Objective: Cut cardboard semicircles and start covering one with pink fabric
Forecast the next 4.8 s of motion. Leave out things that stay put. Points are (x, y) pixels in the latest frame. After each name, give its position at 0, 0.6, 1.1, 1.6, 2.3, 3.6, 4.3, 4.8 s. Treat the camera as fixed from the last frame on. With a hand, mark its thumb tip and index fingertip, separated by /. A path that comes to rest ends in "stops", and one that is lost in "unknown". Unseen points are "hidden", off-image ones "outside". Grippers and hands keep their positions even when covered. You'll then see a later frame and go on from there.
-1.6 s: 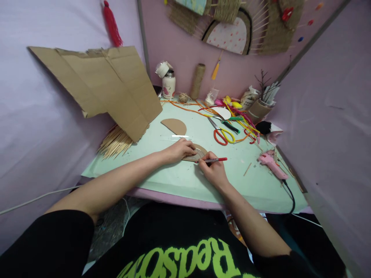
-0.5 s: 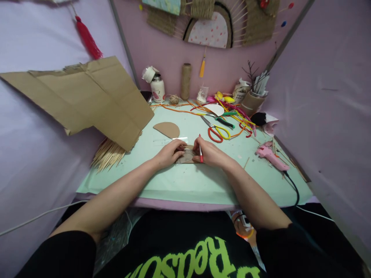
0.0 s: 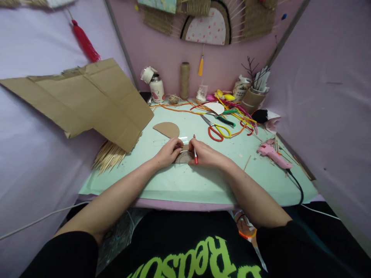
red pen: (195, 151) (191, 156) (219, 143) (207, 148) (205, 150) (202, 154) stops
clear plastic protractor: (185, 156) (184, 151) (213, 134) (214, 144) stops
clear plastic ruler: (171, 141) (171, 141) (175, 141) (172, 139) (178, 145) (183, 156) stops
left hand: (180, 149)/(183, 147) (181, 144)/(182, 144) (169, 140)/(170, 137) (167, 144)/(168, 137) (182, 145)/(181, 143) (188, 165)/(188, 146) stops
right hand: (191, 161)/(191, 151) (187, 161)/(184, 155) (219, 141)/(219, 137) (198, 152)/(202, 147) (198, 153)/(201, 149) (194, 165)/(197, 154) stops

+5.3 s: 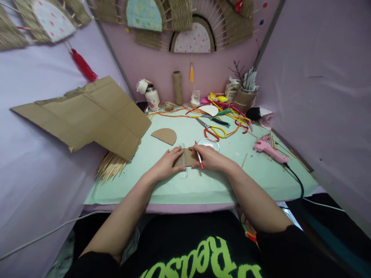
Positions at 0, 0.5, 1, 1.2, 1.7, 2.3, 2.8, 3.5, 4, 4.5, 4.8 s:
red pen: (199, 156) (200, 156) (199, 156) (199, 156) (196, 164) (193, 167) (197, 161) (198, 157) stops
left hand: (187, 168)/(186, 150) (187, 168)/(185, 150) (187, 169)/(186, 150) (187, 169)/(186, 150) (187, 169)/(187, 150) (174, 154)/(180, 146) (183, 163)/(185, 145) (185, 163)/(189, 160) (184, 162)/(189, 156) stops
right hand: (193, 167)/(194, 157) (193, 167)/(194, 157) (193, 167)/(194, 156) (193, 167)/(195, 157) (186, 165)/(185, 162) (187, 164)/(185, 164) (191, 160)/(189, 159) (191, 166)/(190, 155) (191, 166)/(189, 153) (191, 166)/(193, 156) (191, 166)/(193, 156)

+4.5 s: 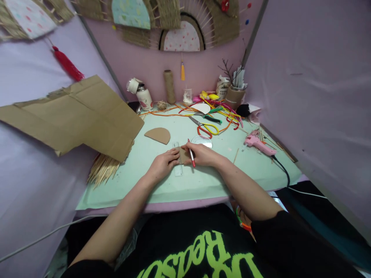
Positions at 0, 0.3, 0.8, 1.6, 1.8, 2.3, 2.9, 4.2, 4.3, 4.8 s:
red pen: (191, 154) (191, 154) (192, 154) (192, 154) (191, 152) (192, 142) (189, 144) (192, 149) (192, 150) (191, 152)
right hand: (185, 164)/(187, 154) (186, 164)/(187, 154) (186, 164)/(187, 154) (186, 164)/(187, 154) (184, 158)/(186, 151) (186, 142)/(187, 144) (183, 144)/(185, 146) (185, 151)/(188, 154) (186, 153)/(188, 155) (185, 158)/(187, 159)

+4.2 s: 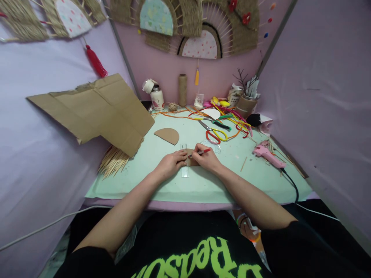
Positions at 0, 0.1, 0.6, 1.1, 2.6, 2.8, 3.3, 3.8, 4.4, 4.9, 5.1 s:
red pen: (201, 152) (201, 153) (200, 155) (207, 147) (220, 141) (216, 144) (215, 144) (215, 144) (196, 152) (203, 150) (201, 153)
clear plastic protractor: (212, 147) (212, 147) (212, 147) (212, 147) (212, 147) (207, 145) (205, 144) (203, 142) (183, 155) (185, 156) (187, 157)
clear plastic ruler: (184, 161) (184, 161) (184, 161) (184, 161) (180, 153) (181, 152) (180, 151) (177, 148) (187, 133) stops
left hand: (186, 162)/(191, 158) (186, 162)/(191, 158) (187, 163)/(192, 158) (185, 161)/(190, 155) (181, 163)/(180, 146) (180, 163)/(180, 148) (176, 160)/(178, 148) (170, 155)/(172, 144) (184, 143)/(184, 135) (183, 164)/(186, 151) (183, 163)/(187, 152)
right hand: (194, 153)/(196, 156) (194, 155)/(196, 157) (193, 160)/(195, 161) (201, 148)/(203, 150) (212, 139)/(216, 137) (209, 148)/(213, 140) (209, 147)/(212, 140) (207, 146)/(211, 139) (189, 161)/(190, 153) (195, 160)/(194, 151) (196, 162)/(194, 154)

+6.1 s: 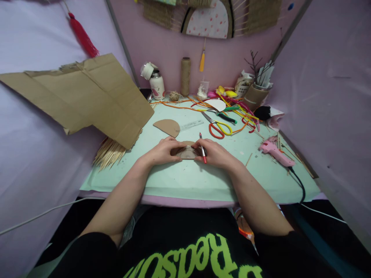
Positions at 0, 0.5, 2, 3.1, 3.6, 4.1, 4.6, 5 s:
left hand: (182, 159)/(190, 147) (184, 159)/(190, 146) (184, 159)/(189, 149) (183, 159)/(189, 150) (183, 158)/(189, 149) (183, 159)/(189, 150) (183, 159)/(188, 155) (184, 159)/(188, 155)

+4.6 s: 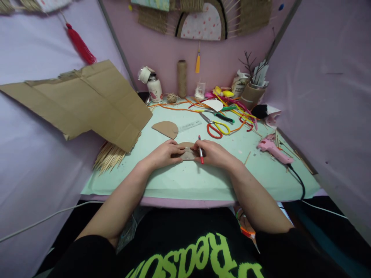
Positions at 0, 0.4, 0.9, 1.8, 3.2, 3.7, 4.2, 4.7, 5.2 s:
red pen: (201, 150) (201, 150) (201, 151) (200, 151) (199, 155) (199, 156) (199, 156) (213, 146) (220, 143)
left hand: (182, 160)/(187, 155) (182, 160)/(187, 156) (183, 160)/(187, 155) (185, 158)/(186, 157) (183, 163)/(188, 153) (195, 165)/(191, 152) stops
right hand: (198, 159)/(195, 151) (197, 159)/(195, 151) (197, 159)/(195, 152) (198, 158)/(195, 153) (197, 154)/(193, 157) (198, 157)/(193, 157) (199, 158)/(191, 156) (204, 144)/(204, 144) (209, 138)/(204, 137)

